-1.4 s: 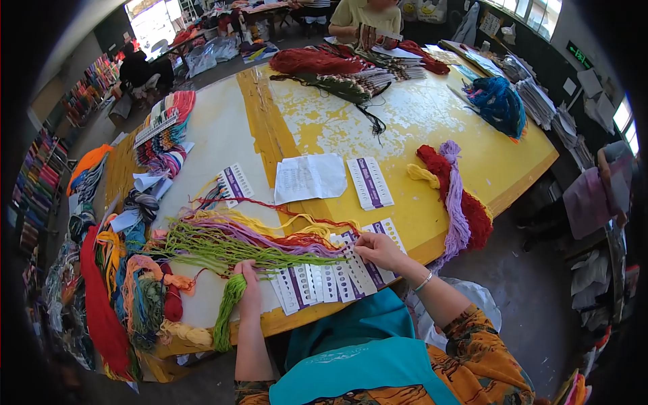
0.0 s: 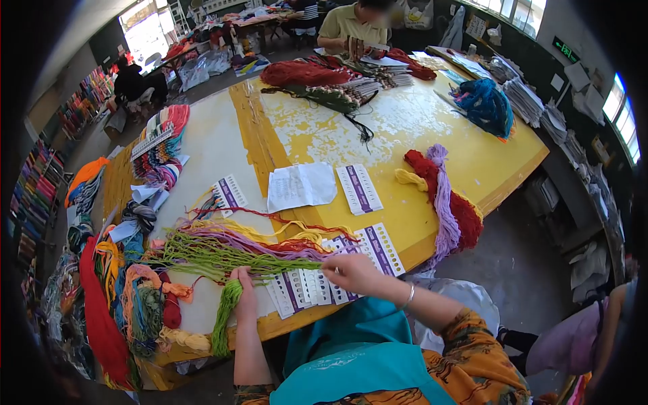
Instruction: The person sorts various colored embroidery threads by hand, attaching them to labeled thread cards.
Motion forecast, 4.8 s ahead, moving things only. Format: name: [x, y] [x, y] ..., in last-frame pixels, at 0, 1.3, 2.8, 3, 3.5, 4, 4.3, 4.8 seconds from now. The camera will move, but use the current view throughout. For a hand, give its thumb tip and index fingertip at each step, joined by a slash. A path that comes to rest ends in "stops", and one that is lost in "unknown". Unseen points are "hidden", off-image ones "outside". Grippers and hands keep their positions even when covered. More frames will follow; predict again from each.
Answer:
lime green thread skein: [226, 312] [208, 382] [283, 323] [284, 321] [277, 325] [270, 362] [237, 375] [325, 325]
single lime green thread strand: hidden hidden hidden hidden hidden [460, 294] [507, 268] [470, 254]
left hand: [242, 270]/[251, 271] [194, 363]/[214, 359] [286, 297]/[310, 287] [284, 298]/[309, 289] [290, 318]/[302, 324] [153, 382]/[158, 386] [154, 374]/[159, 368] [287, 316]/[311, 293]
right hand: [327, 271]/[326, 268] [313, 335]/[310, 332] [301, 311]/[300, 311] [308, 304]/[309, 306] [343, 297]/[342, 302] [521, 237]/[523, 243] [533, 206]/[532, 201] [499, 200]/[489, 197]

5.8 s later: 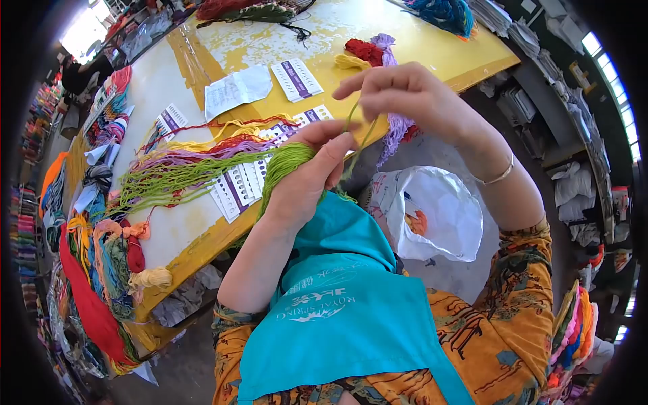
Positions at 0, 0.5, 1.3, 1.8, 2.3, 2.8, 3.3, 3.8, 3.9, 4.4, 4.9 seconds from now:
lime green thread skein: [286, 167] [317, 209] [299, 177] [290, 188] [276, 202] [292, 176] [284, 166] [279, 166] [276, 170] [277, 169] [258, 199]
single lime green thread strand: [359, 132] [441, 123] [395, 161] [350, 172] [303, 180] [303, 123] [305, 129] [292, 131] [287, 136] [288, 133] [257, 155]
white and purple thread card: [300, 148] [300, 148] [300, 148] [300, 148] [300, 148] [300, 148] [314, 149] stops
left hand: [344, 140]/[348, 120] [356, 194]/[359, 202] [354, 163]/[348, 112] [338, 174]/[343, 179] [298, 176]/[306, 183] [289, 127]/[296, 127] [296, 137]/[296, 133] [290, 135]/[294, 136] [284, 140]/[286, 142] [289, 134]/[298, 137] [222, 168]/[222, 177]

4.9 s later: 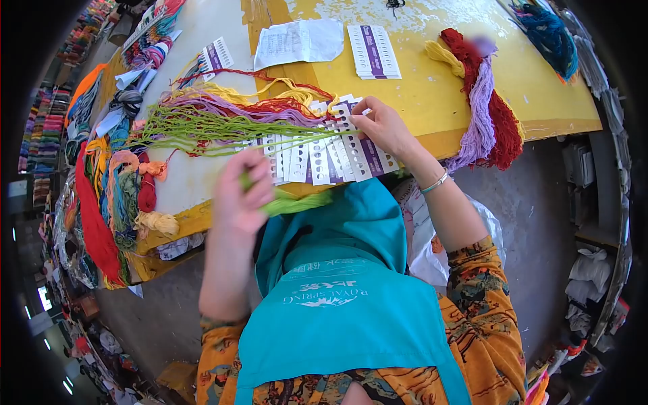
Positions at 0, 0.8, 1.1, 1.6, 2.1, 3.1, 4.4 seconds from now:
lime green thread skein: [283, 200] [128, 208] [112, 259] [168, 254] [166, 248] [196, 248] [492, 79]
white and purple thread card: [367, 147] [353, 138] stops
left hand: [250, 151]/[248, 164] [94, 159]/[97, 133] [87, 236]/[79, 211] [177, 294]/[183, 271] [168, 256]/[145, 230] [122, 253]/[169, 268] [231, 169]/[229, 157]
right hand: [353, 118]/[356, 116] [275, 125]/[271, 107] [127, 256]/[125, 249] [144, 269]/[141, 268] [180, 277]/[171, 269] [233, 273]/[232, 269] [389, 80]/[387, 62]

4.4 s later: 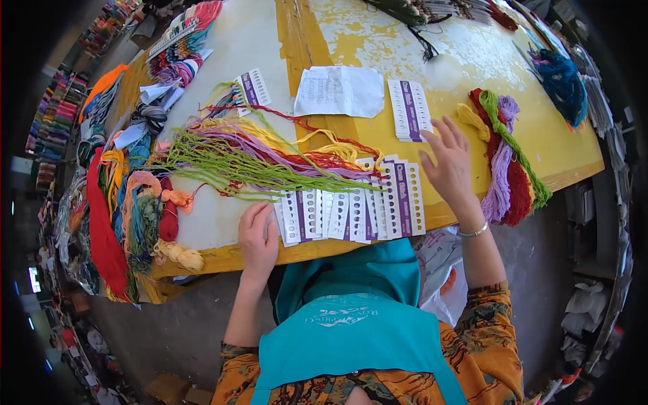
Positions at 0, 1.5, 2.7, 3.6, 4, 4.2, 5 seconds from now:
white plastic sack: [443, 275] [482, 300] [478, 293] [438, 278] [438, 278] [438, 278] hidden
peach thread skein: [143, 184] [143, 184] [143, 184] [143, 184] [146, 189] [150, 194] [156, 181]
olive green thread skein: [143, 225] [143, 225] [143, 225] [143, 225] [152, 223] [153, 228] [153, 256]
bunch of green, lilac, yellow and red strands: [258, 160] [258, 160] [258, 160] [258, 160] [258, 160] [231, 139] [261, 109]
left hand: [271, 221]/[270, 208] [456, 280]/[462, 273] [482, 260]/[491, 253] [198, 214]/[190, 202] [156, 226]/[148, 221] [155, 228]/[151, 226] [109, 225]/[106, 224]
right hand: [430, 152]/[431, 134] [419, 284]/[421, 280] [485, 265]/[483, 261] [473, 287]/[470, 297] [368, 205]/[367, 220] [185, 196]/[181, 191] [200, 135]/[203, 115]

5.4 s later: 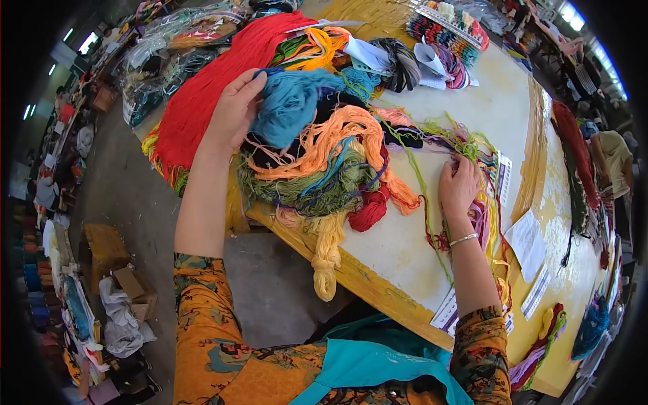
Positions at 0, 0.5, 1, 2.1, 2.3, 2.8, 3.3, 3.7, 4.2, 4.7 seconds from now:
thick indigo thread skein: hidden hidden hidden [99, 179] [143, 254] [299, 344] [371, 305] [369, 339] [347, 332] [371, 312]
thin navy blue thread skein: [265, 74] [312, 156] [319, 157] stops
turquoise thread skein: [292, 101] [315, 137] [309, 161] stops
bunch of green, lilac, yellow and red strands: [478, 187] [479, 194] [482, 197] [463, 192] [473, 218] stops
left hand: [262, 75]/[272, 77] [340, 211]/[330, 207] [281, 134]/[284, 131] [37, 176]/[44, 146] [89, 241]/[92, 206] [248, 340]/[261, 318] [294, 317]/[297, 314] [351, 338]/[354, 321] [313, 322]/[315, 315] [283, 277]/[279, 267]
right hand: [449, 165]/[459, 156] [451, 166]/[456, 159] [453, 166]/[457, 160] [454, 162]/[456, 156] [403, 188]/[400, 171] [374, 308]/[368, 300] [443, 306]/[442, 294] [367, 341]/[359, 331] [370, 333]/[363, 326] [373, 302]/[368, 293]

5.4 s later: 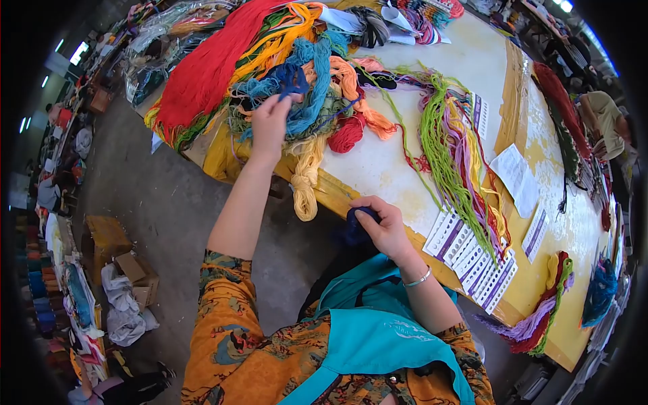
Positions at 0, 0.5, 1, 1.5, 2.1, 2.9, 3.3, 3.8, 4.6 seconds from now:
thick indigo thread skein: [358, 225] [359, 224] [360, 224] [358, 225] [360, 222] [360, 226] [360, 240] [366, 290] [369, 269]
thin navy blue thread skein: [283, 81] [198, 63] [117, 66] [116, 113] [231, 113] stops
dark purple thread strand: hidden [343, 109] [343, 109] [343, 109] [353, 105] [181, 70] [54, 192] [374, 235] [387, 226]
left hand: [286, 98]/[295, 97] [155, 55]/[166, 49] unknown

